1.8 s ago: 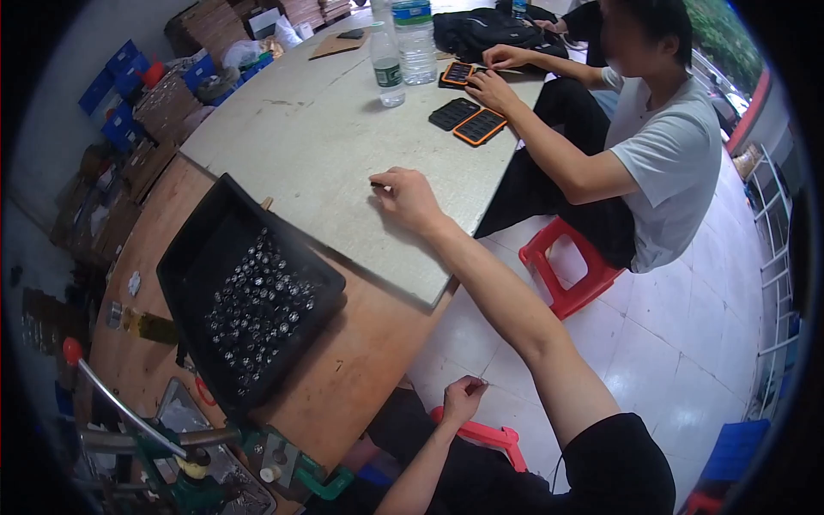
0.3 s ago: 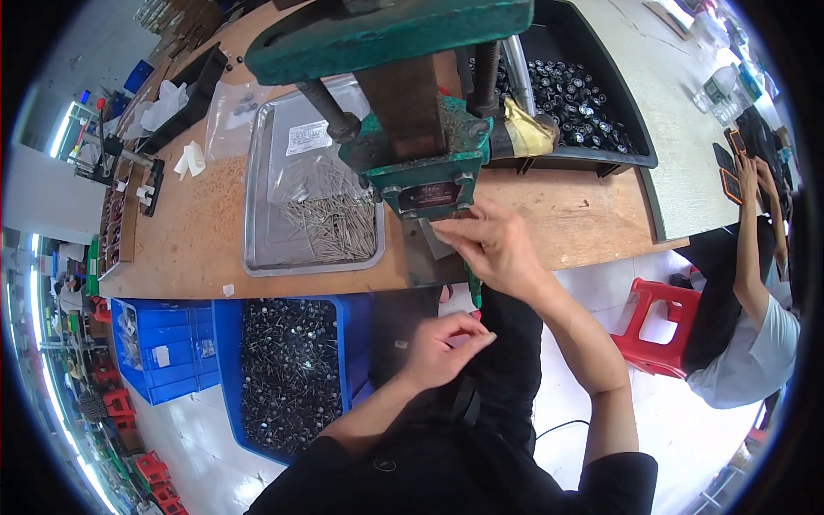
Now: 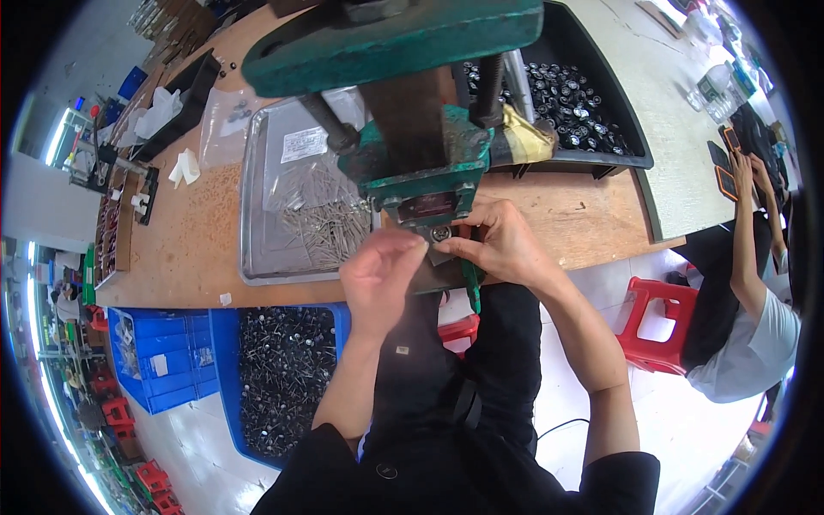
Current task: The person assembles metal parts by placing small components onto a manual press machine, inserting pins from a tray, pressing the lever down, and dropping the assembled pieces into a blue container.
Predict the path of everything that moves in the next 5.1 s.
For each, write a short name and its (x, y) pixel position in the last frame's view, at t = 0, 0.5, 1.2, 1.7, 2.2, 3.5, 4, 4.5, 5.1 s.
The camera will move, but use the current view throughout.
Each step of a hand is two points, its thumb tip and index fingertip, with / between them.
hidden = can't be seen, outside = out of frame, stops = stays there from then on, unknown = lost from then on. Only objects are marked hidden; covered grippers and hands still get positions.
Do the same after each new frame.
small round black metal cap: (440, 234) (382, 221) hidden hidden (365, 229) (380, 229) (380, 229) (424, 233) (431, 232)
thin metal pin: (421, 239) hidden hidden hidden hidden (365, 218) (358, 219) (404, 234) (426, 232)
left hand: (419, 250)/(415, 243) (366, 220)/(364, 210) (359, 219)/(367, 239) (365, 217)/(373, 237) (361, 228)/(358, 223) (363, 218)/(362, 219) (358, 222)/(354, 217) (402, 226)/(396, 210) (424, 223)/(422, 211)
right hand: (446, 251)/(441, 229) (411, 244)/(414, 230) (393, 248)/(389, 234) (396, 242)/(404, 237) (406, 252)/(414, 238) (639, 173)/(633, 171) (632, 161)/(625, 164) (442, 251)/(445, 220) (437, 246)/(441, 225)

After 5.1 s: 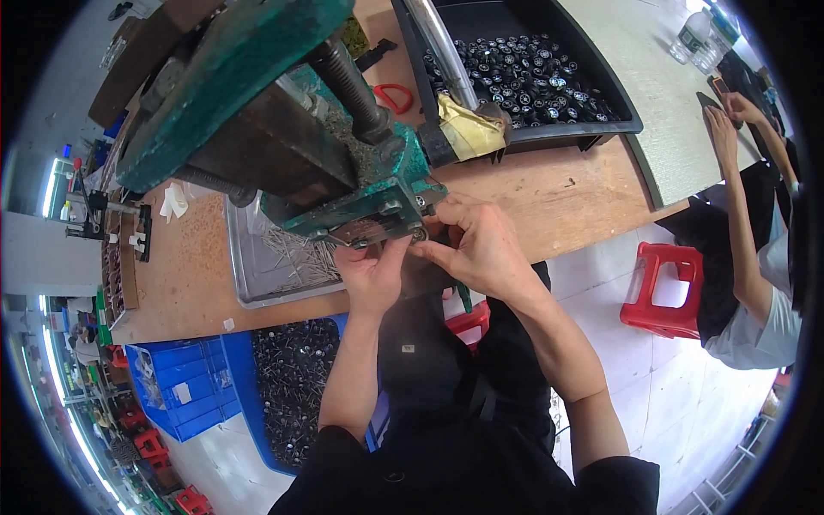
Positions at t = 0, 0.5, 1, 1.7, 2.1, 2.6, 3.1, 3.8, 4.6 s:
steel press lever with red knob: (431, 32) (431, 32) (412, 1) (497, 293) (486, 275) (391, 94) (333, 9) stops
small round black metal cap: (418, 234) (416, 239) (418, 232) hidden hidden hidden (353, 216) (356, 214) (345, 220)
thin metal pin: (407, 238) (406, 236) (409, 234) hidden hidden hidden (361, 215) (357, 210) (349, 214)
left hand: (404, 229)/(400, 217) (405, 235)/(402, 228) (413, 234)/(410, 231) (482, 212)/(482, 208) (387, 224)/(388, 219) (354, 222)/(354, 216) (372, 224)/(373, 215) (374, 222)/(376, 217) (350, 230)/(349, 214)

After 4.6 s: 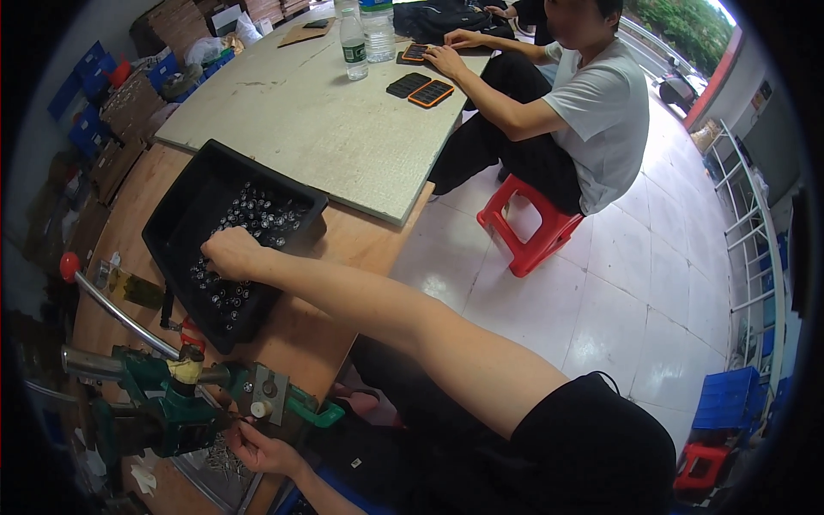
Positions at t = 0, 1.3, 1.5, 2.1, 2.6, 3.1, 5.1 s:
steel press lever with red knob: (120, 315) (120, 315) (120, 315) (120, 315) (120, 315) (120, 315) (244, 414)
thin metal pin: hidden hidden hidden hidden (205, 445) (254, 400) hidden
left hand: (242, 425)/(233, 417) outside (232, 471)/(226, 468) (224, 468)/(220, 463) (212, 451)/(206, 447) (253, 398)/(242, 387) (248, 367)/(246, 363)
right hand: (213, 272)/(216, 260) (223, 255)/(213, 240) (258, 353)/(249, 342) (268, 402)/(261, 386) (275, 398)/(267, 384) (273, 402)/(266, 387) outside/(338, 509)

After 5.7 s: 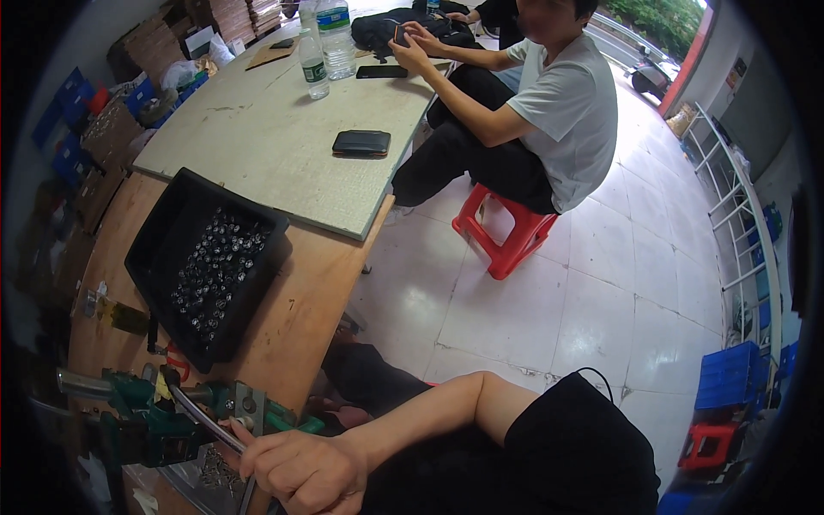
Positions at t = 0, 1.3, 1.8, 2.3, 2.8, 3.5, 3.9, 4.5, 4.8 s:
steel press lever with red knob: (219, 433) (217, 473) (169, 292) (169, 292) (169, 292) (169, 292) (169, 292) (169, 292) (152, 313)
left hand: (238, 401)/(234, 396) (241, 417)/(247, 434) (259, 498)/(254, 497) outside (231, 502)/(226, 494) (232, 423)/(224, 419) (238, 419)/(231, 409) (246, 415)/(241, 414) (242, 417)/(240, 419)
right hand: outside/(309, 514) (186, 495)/(168, 477) (127, 290)/(145, 294) (214, 268)/(213, 265) (191, 303)/(179, 298) (257, 420)/(248, 410) (256, 424)/(247, 411) (171, 362)/(159, 361) (53, 311)/(80, 328)

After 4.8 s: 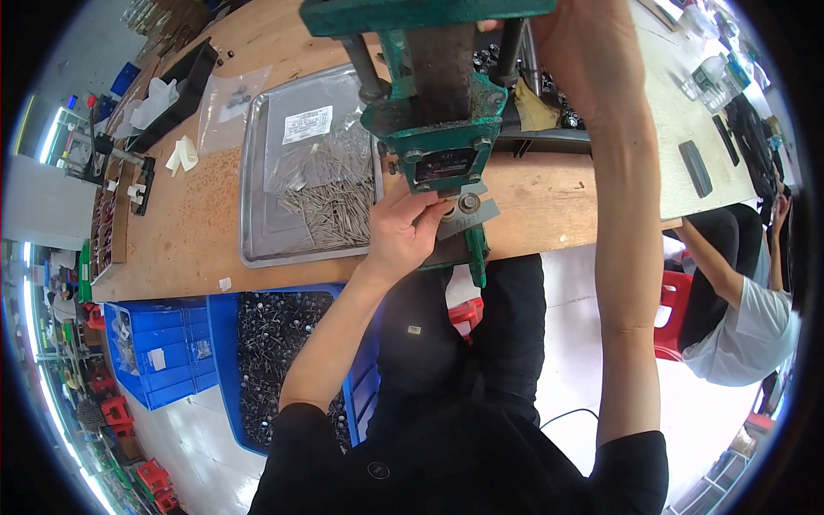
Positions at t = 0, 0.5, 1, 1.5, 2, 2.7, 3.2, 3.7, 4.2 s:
steel press lever with red knob: (528, 45) (587, 213) (592, 35) (509, 46) (509, 46) (509, 46) (509, 46) (509, 46) (514, 37)
thin metal pin: hidden hidden hidden hidden hidden (326, 194) (421, 197) (430, 203) (435, 199)
left hand: (438, 203)/(434, 202) (438, 203)/(436, 198) (425, 216)/(418, 214) (262, 349)/(255, 351) (291, 220)/(288, 217) (330, 201)/(325, 192) (419, 197)/(417, 182) (435, 200)/(436, 187) (443, 201)/(435, 200)
right hand: outside (598, 436)/(604, 391) outside (475, 76)/(475, 70) (489, 77)/(497, 70) (457, 210)/(452, 197) (441, 215)/(442, 201) (439, 221)/(443, 202) outside

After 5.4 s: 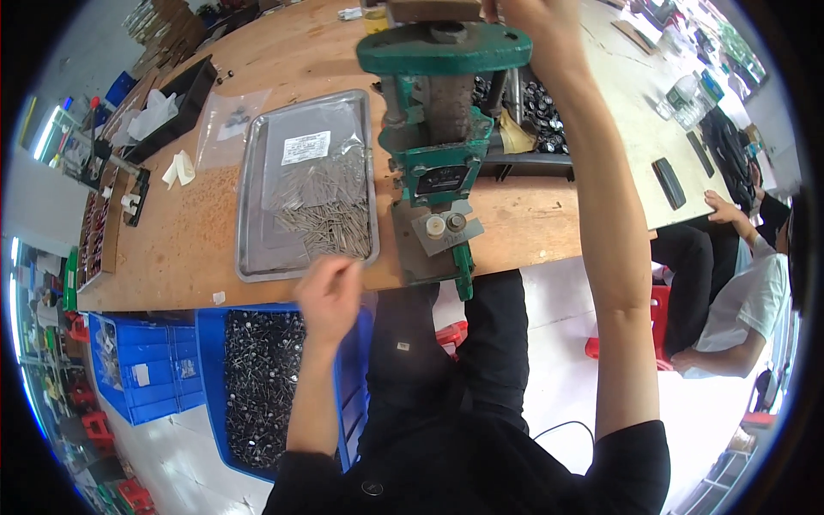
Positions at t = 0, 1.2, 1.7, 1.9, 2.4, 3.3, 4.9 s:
steel press lever with red knob: (512, 71) hidden hidden (515, 75) (510, 74) (555, 225) hidden
small round black metal cap: hidden (452, 215) (434, 224) (435, 225) (440, 223) hidden hidden
thin metal pin: hidden (298, 238) (424, 215) (427, 218) (433, 216) hidden hidden
left hand: (352, 266)/(347, 267) (295, 243)/(294, 238) (425, 213)/(421, 207) (431, 214)/(431, 204) (440, 218)/(433, 218) (440, 222)/(429, 217) (303, 236)/(301, 231)
right hand: outside (453, 207)/(451, 200) (438, 234)/(441, 219) (438, 235)/(442, 221) (568, 17)/(471, 42) (560, 381)/(573, 347) (495, 143)/(493, 129)

